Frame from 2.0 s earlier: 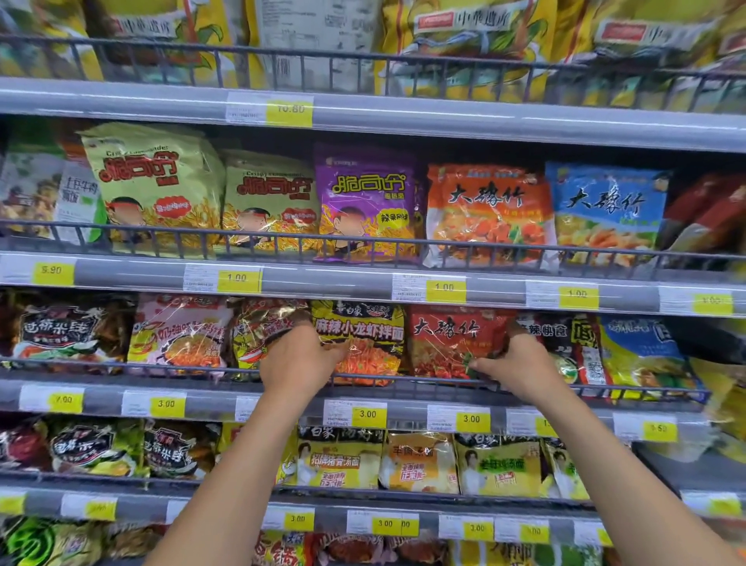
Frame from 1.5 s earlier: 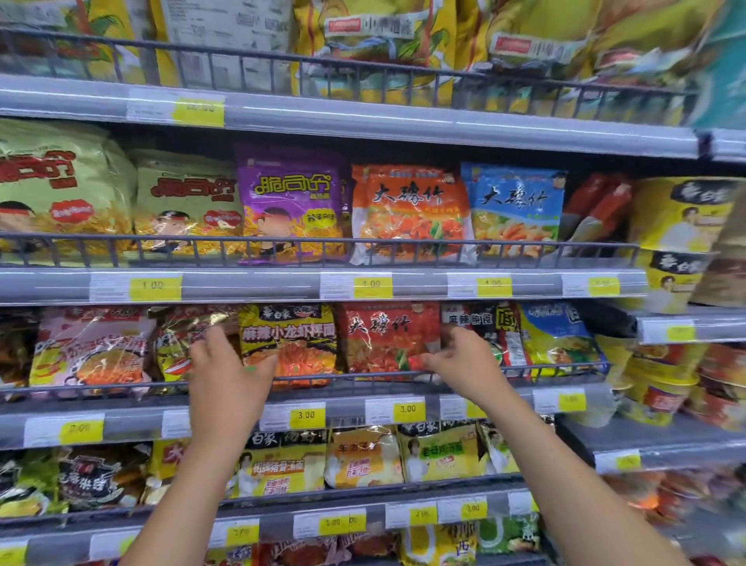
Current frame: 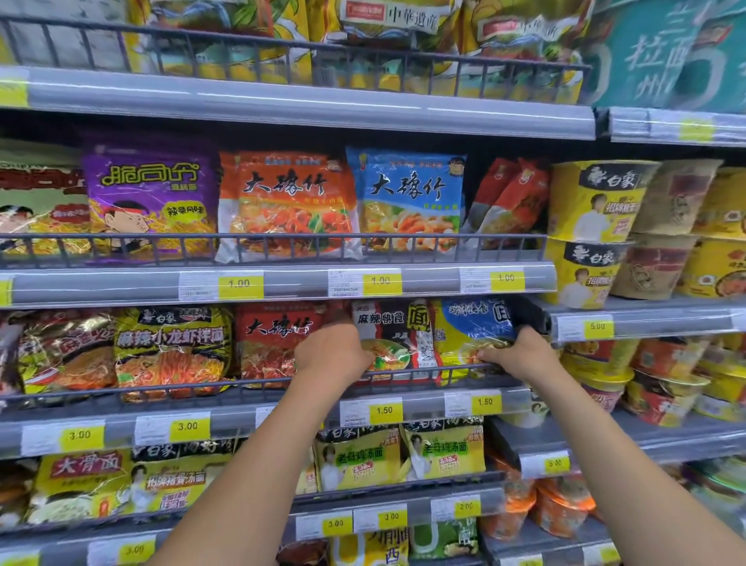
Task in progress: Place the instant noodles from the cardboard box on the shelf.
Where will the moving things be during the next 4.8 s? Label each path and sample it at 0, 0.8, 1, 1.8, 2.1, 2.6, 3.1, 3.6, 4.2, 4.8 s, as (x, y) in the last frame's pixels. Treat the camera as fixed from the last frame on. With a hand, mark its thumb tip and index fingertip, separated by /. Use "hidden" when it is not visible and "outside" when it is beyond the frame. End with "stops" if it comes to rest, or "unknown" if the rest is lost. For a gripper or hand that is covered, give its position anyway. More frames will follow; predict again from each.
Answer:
orange and black noodle packet: (305, 473) (305, 473) (305, 473) (305, 473) (305, 473) (305, 473) (305, 473) (305, 473) (305, 473) (273, 466)
left hand: (371, 349)/(352, 358) (370, 342)/(335, 322) (362, 345)/(338, 332) (342, 473)/(320, 462) (346, 467)/(324, 470) (357, 462)/(334, 459) (351, 459)/(328, 454) (334, 460)/(324, 470) (173, 493)/(141, 477) (153, 481)/(129, 488)
right hand: (476, 351)/(509, 344) (494, 339)/(499, 333) (489, 342)/(500, 341) (446, 460)/(481, 432) (445, 467)/(487, 449) (454, 466)/(481, 454) (456, 466)/(475, 457) (460, 462)/(468, 458) (298, 482)/(297, 478) (311, 462)/(311, 462)

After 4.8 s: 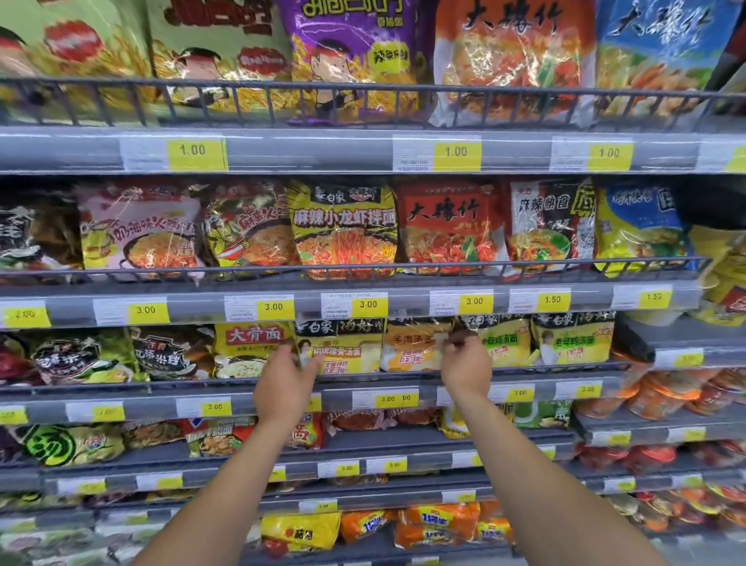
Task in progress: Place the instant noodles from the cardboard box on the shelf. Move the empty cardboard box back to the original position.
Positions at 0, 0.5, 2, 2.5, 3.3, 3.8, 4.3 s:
left hand: (321, 351)/(295, 356) (310, 350)/(305, 370) (217, 364)/(219, 371) (221, 378)/(216, 364) (258, 492)/(258, 468) outside outside
right hand: (453, 344)/(451, 345) (453, 352)/(456, 355) (291, 352)/(292, 356) (290, 364)/(291, 365) (344, 465)/(352, 447) outside/(444, 560) outside

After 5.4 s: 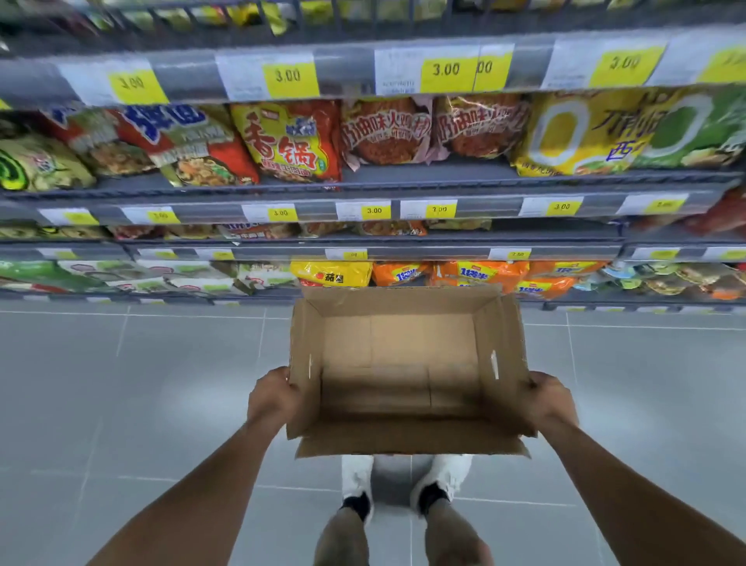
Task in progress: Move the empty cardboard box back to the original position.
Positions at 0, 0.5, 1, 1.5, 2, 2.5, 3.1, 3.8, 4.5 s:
open brown cardboard box: (408, 371) (441, 383) outside outside outside outside outside outside outside
left hand: (290, 384)/(297, 381) (274, 349)/(286, 338) (540, 414)/(579, 381) outside outside outside outside outside outside
right hand: (529, 388)/(520, 382) (616, 462)/(615, 447) outside outside outside outside outside outside outside

